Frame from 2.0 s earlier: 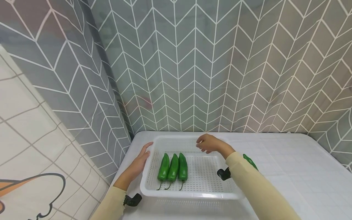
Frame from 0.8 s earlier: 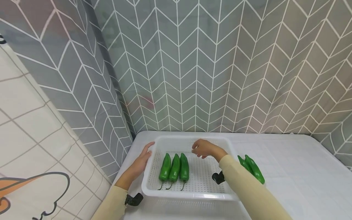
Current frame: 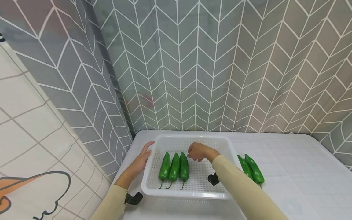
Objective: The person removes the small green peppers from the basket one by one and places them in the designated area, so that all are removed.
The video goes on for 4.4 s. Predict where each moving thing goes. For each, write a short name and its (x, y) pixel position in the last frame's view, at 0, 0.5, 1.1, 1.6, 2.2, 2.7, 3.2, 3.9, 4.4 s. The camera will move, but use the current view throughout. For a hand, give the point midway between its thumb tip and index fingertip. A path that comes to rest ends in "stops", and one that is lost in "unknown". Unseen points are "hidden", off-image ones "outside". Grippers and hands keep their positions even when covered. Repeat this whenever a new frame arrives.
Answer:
green pepper: (184, 167) (184, 167) (184, 167) (185, 167) (186, 167) (187, 165) (190, 162) (196, 158) (200, 155)
right hand: (187, 157) (185, 161) (184, 163) (183, 163) (184, 162) (185, 161) (188, 157) (195, 152) (199, 149)

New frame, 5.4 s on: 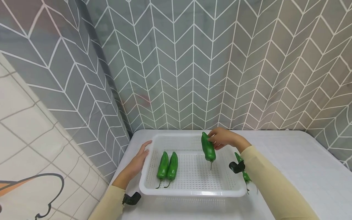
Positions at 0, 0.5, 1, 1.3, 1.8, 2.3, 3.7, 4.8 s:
green pepper: (208, 148) (216, 148) (219, 149) (222, 149) (225, 149) (228, 149) (244, 156) (257, 163)
right hand: (207, 141) (215, 141) (219, 141) (221, 142) (226, 142) (228, 142) (246, 148) (258, 155)

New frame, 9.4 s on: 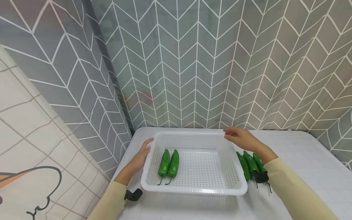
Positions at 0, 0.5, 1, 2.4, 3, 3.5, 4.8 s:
right hand: (224, 135) (213, 134) (202, 135) (179, 151) (176, 159) (174, 160) (177, 156)

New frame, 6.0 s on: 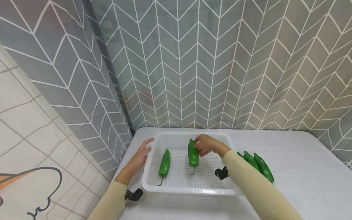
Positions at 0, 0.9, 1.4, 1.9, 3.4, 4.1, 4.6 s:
green pepper: (193, 153) (204, 151) (212, 148) (221, 147) (241, 152) (248, 154) (254, 158)
right hand: (193, 147) (204, 144) (211, 140) (221, 139) (241, 143) (249, 145) (255, 148)

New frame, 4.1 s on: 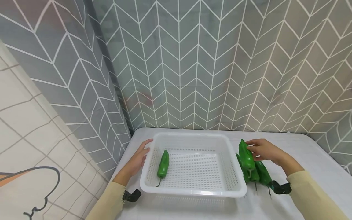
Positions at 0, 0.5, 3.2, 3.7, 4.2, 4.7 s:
green pepper: (246, 156) (252, 160) hidden hidden (273, 172) (273, 172)

